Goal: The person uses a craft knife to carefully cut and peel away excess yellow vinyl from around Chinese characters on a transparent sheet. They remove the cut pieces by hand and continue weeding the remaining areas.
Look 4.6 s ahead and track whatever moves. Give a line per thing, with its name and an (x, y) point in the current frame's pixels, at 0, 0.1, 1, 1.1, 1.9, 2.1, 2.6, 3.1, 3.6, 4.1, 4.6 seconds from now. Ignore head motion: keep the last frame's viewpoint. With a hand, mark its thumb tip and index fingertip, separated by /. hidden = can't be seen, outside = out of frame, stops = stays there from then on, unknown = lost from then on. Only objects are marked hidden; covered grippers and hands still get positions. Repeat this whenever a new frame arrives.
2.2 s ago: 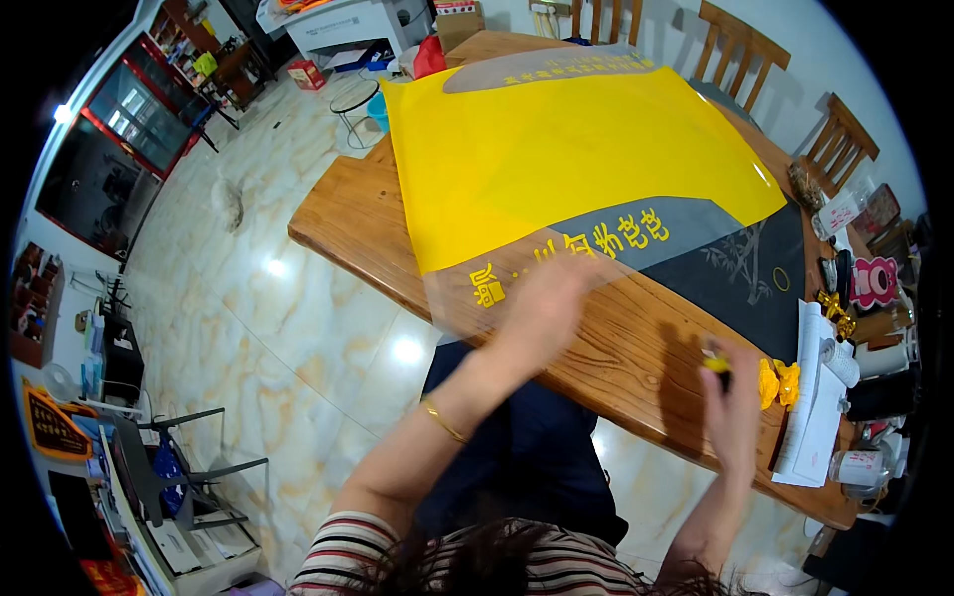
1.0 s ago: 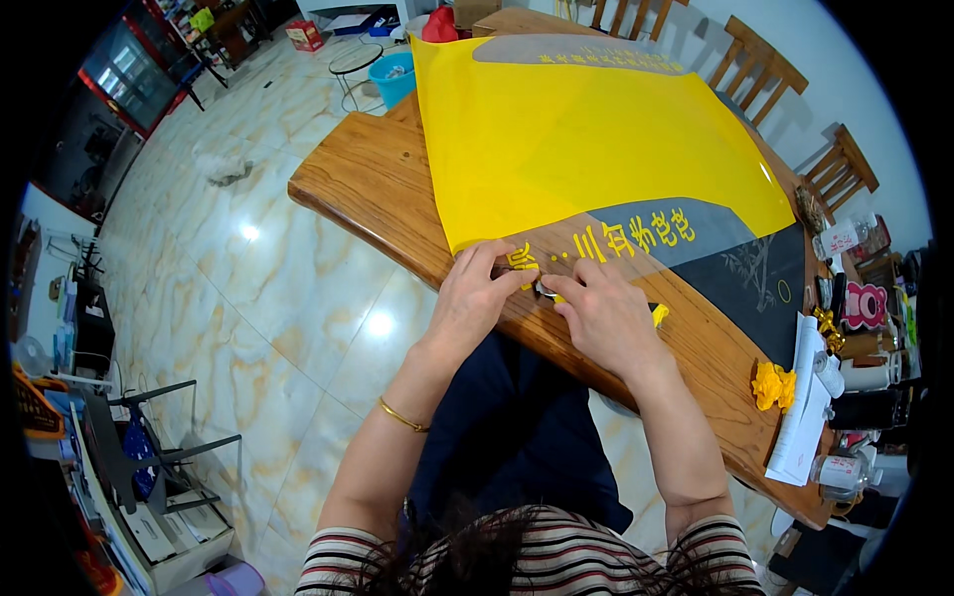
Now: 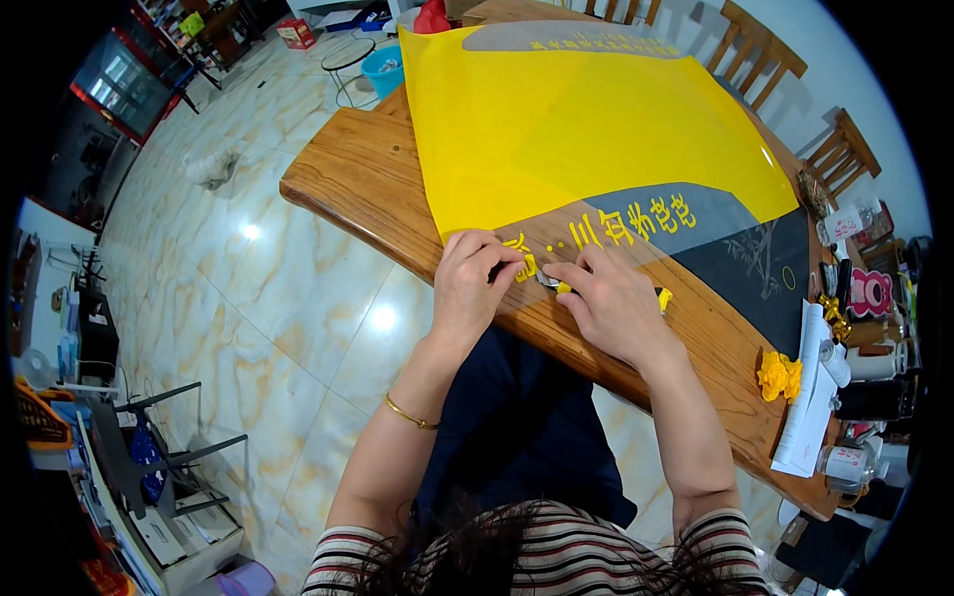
yellow and black craft knife: (601, 291) (601, 291) (599, 292) (599, 292) (601, 289) (603, 290) (600, 291) (599, 293) (592, 286) (590, 293) (660, 293)
left hand: (514, 267)/(510, 256) (514, 269)/(513, 257) (514, 278)/(527, 260) (516, 277)/(529, 261) (517, 270)/(519, 255) (514, 271)/(514, 260) (515, 270)/(514, 260) (516, 270)/(515, 260) (516, 270)/(517, 252) (521, 269)/(519, 255) (512, 269)/(508, 261)
right hand: (565, 298)/(556, 275) (563, 298)/(555, 274) (562, 298)/(554, 274) (562, 296)/(555, 272) (562, 295)/(555, 273) (561, 295)/(553, 272) (562, 294)/(555, 274) (559, 294)/(554, 273) (559, 277)/(546, 255) (552, 285)/(535, 263) (637, 282)/(638, 257)

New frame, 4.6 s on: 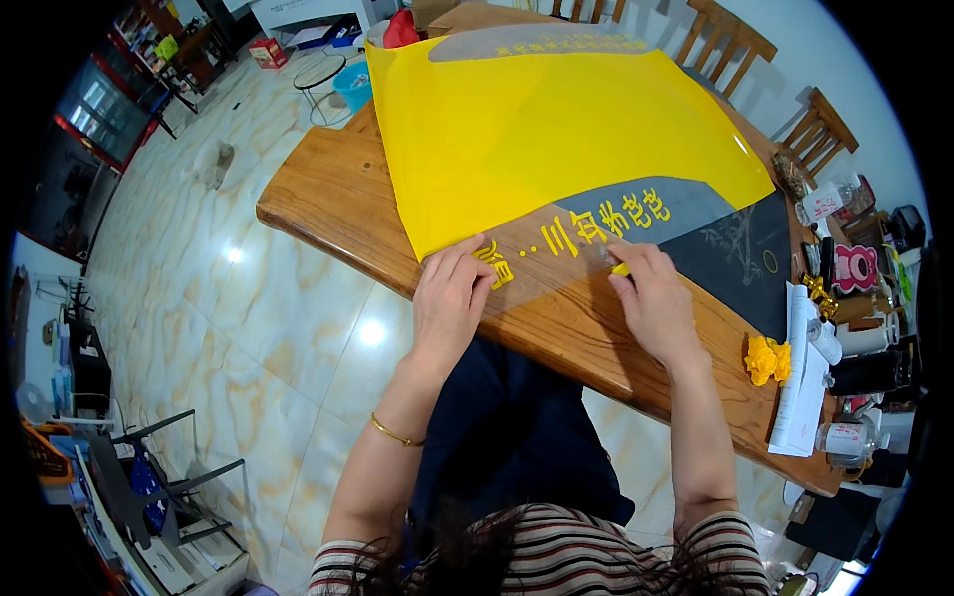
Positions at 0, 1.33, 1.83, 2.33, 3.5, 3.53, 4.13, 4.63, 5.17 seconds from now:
yellow vinyl sheet on clear backing: (544, 137) (526, 156) (547, 177) (538, 185) (552, 199) (552, 200) (554, 199) (543, 199) (540, 192)
yellow and black craft knife: (638, 289) (671, 338) (696, 377) (672, 370) (624, 401) (626, 399) (634, 388) stops
torn strip of yellow vinyl: hidden hidden hidden hidden hidden hidden hidden (532, 264) (471, 260)
left hand: (488, 276)/(484, 270) (595, 286)/(592, 279) (571, 342)/(570, 334) (564, 353)/(565, 346) (577, 351)/(579, 341) (580, 350)/(580, 339) (589, 338)/(586, 331) (523, 226)/(516, 230) (447, 230)/(441, 215)
right hand: (614, 280)/(614, 255) (647, 329)/(652, 302) (679, 373)/(691, 342) (653, 370)/(667, 327) (601, 394)/(607, 348) (603, 392)/(608, 348) (614, 378)/(614, 341) unknown

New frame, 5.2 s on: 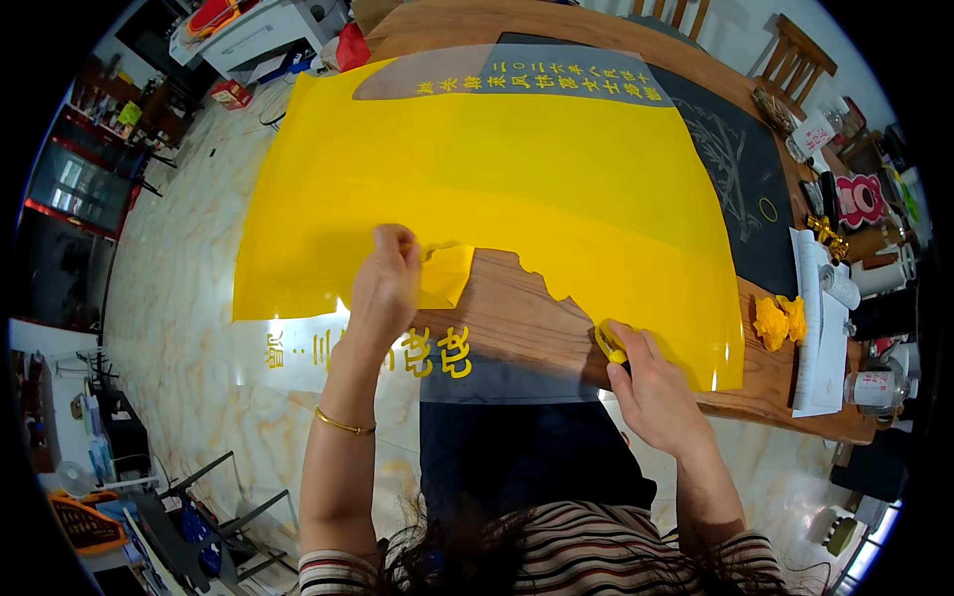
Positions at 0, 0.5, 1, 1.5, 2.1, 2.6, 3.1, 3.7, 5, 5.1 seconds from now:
yellow vinyl sheet on clear backing: (492, 191) (480, 191) (481, 162) (467, 160) (472, 155) (467, 155) (482, 146) (480, 149) (467, 161) (468, 163)
yellow and black craft knife: (634, 374) (631, 372) (582, 221) (589, 203) (585, 204) (587, 203) (537, 183) (535, 195) stops
torn strip of yellow vinyl: (441, 274) (455, 271) (503, 239) (424, 256) (430, 251) (391, 263) (472, 243) (445, 267) (364, 333) (358, 342)
left hand: (411, 249)/(400, 237) (471, 271)/(449, 264) (497, 213)/(487, 220) (380, 214)/(384, 215) (436, 225)/(429, 237) (352, 226)/(361, 228) (450, 199)/(446, 206) (423, 232)/(410, 251) (302, 290)/(313, 300) (291, 296)/(299, 311)
right hand: (612, 369)/(617, 328) (611, 363)/(618, 322) (560, 214)/(573, 191) (565, 194)/(576, 171) (561, 193)/(574, 175) (564, 193)/(576, 172) (498, 184)/(508, 160) stops

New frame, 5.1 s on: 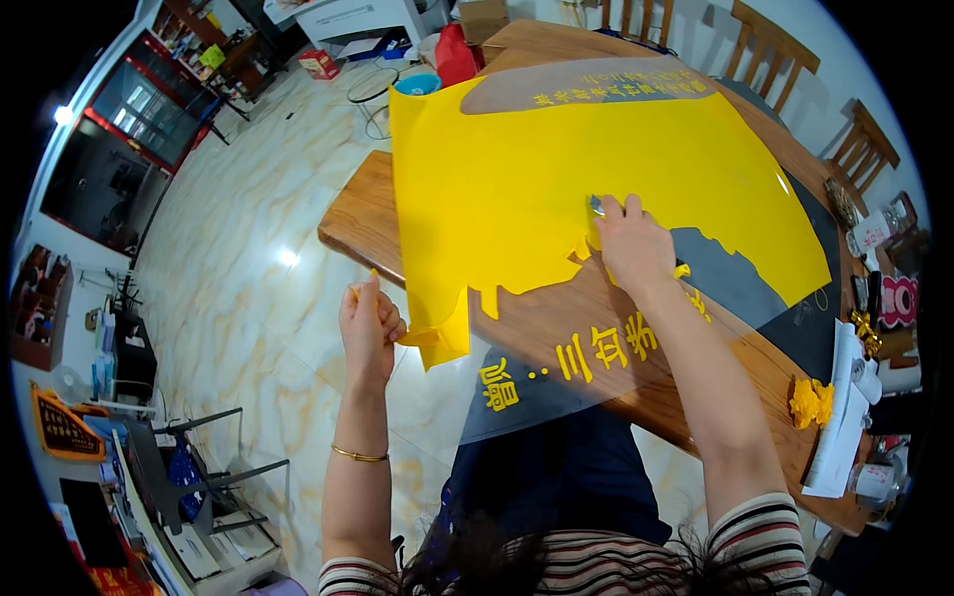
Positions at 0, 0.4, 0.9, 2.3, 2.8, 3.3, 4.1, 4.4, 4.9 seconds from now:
yellow vinyl sheet on clear backing: (581, 197) (576, 194) (578, 193) (613, 213) (604, 228) (611, 229) (601, 222) (596, 234) (608, 230)
yellow and black craft knife: (630, 238) (630, 237) (629, 245) (764, 372) (765, 401) (759, 420) (760, 423) (778, 421) (803, 424)
torn strip of yellow vinyl: (434, 340) (410, 328) (301, 347) hidden hidden hidden hidden hidden hidden
left hand: (376, 278)/(381, 294) (408, 331)/(380, 326) (287, 356)/(287, 345) (686, 339)/(701, 330) (674, 352)/(687, 335) (690, 335)/(691, 327) (697, 308)/(697, 301) (699, 313)/(699, 308) (683, 352)/(688, 313)
right hand: (599, 224)/(610, 207) (601, 223)/(611, 204) (597, 231)/(603, 213) (715, 351)/(727, 323) (710, 364)/(703, 340) (678, 406)/(697, 370) (692, 411)/(714, 371) (721, 405)/(747, 367) (766, 395)/(790, 371)

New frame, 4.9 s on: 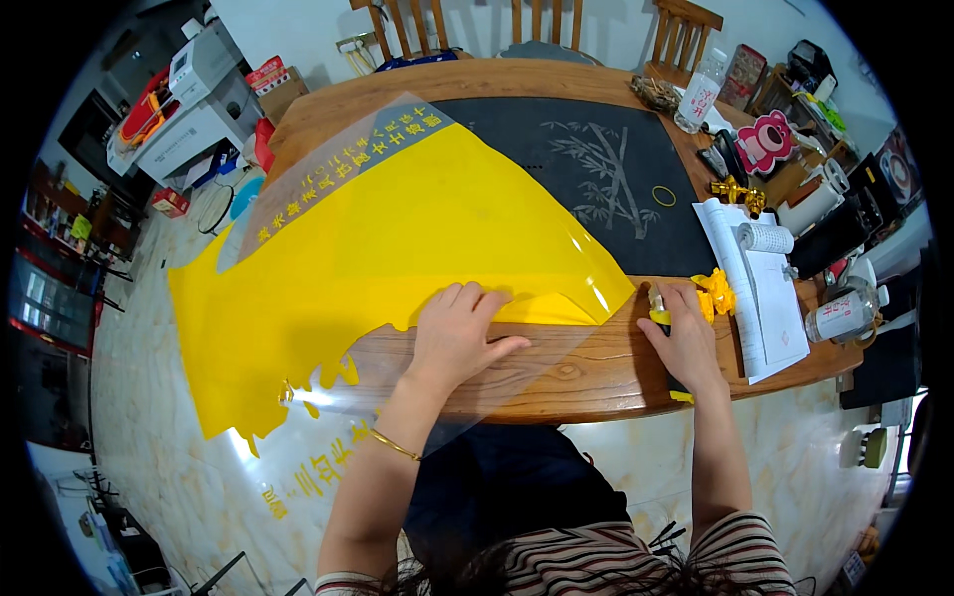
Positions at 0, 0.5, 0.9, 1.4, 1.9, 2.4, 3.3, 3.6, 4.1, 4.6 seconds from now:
yellow vinyl sheet on clear backing: (385, 273) (382, 273) (380, 273) (372, 276) (382, 275) (371, 280) (358, 275) (353, 277) (357, 291) (369, 282)
left hand: (517, 337)/(499, 300) (568, 332)/(567, 294) (568, 315)/(560, 306) (560, 292)/(549, 281) (579, 302)/(576, 293) (539, 255)/(538, 251) (535, 261)/(533, 243) (541, 249)/(529, 240) (525, 249)/(526, 244) (557, 264)/(542, 260)
right hand: (645, 322)/(660, 285) (630, 343)/(633, 319) (565, 375)/(569, 340) (599, 327)/(600, 311) (604, 336)/(606, 325) (609, 317)/(615, 298) (594, 287)/(602, 283) (568, 244)/(576, 241) (552, 228)/(549, 225) (563, 259)/(561, 275)

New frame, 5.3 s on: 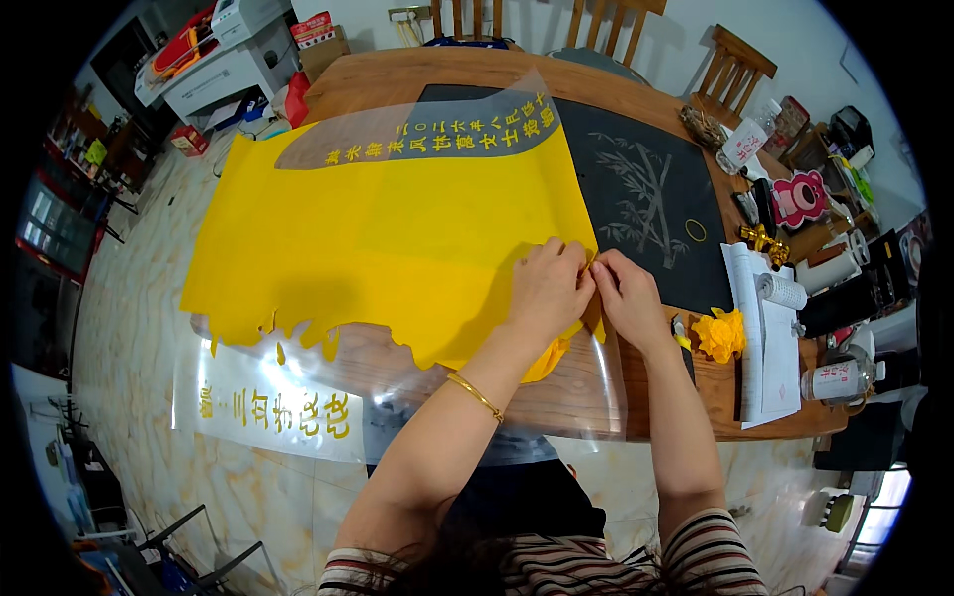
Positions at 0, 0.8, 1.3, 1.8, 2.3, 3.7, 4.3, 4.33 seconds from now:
yellow vinyl sheet on clear backing: (394, 256) (397, 241) (401, 245) (397, 247) (401, 249) (413, 254) stops
yellow and black craft knife: (687, 358) (687, 358) (687, 358) (687, 358) (680, 365) (610, 360) (617, 352) (626, 348)
left hand: (581, 277)/(573, 268) (560, 284)/(550, 288) (507, 271)/(502, 282) (482, 336)/(477, 305) (503, 376)/(489, 330) (501, 407)/(495, 378) stops
right hand: (595, 267)/(594, 265) (597, 242)/(588, 251) (588, 258)/(593, 264) (588, 272)/(596, 254) (671, 368)/(685, 340) (592, 359)/(590, 325) (599, 341)/(590, 306) (606, 335)/(596, 300)

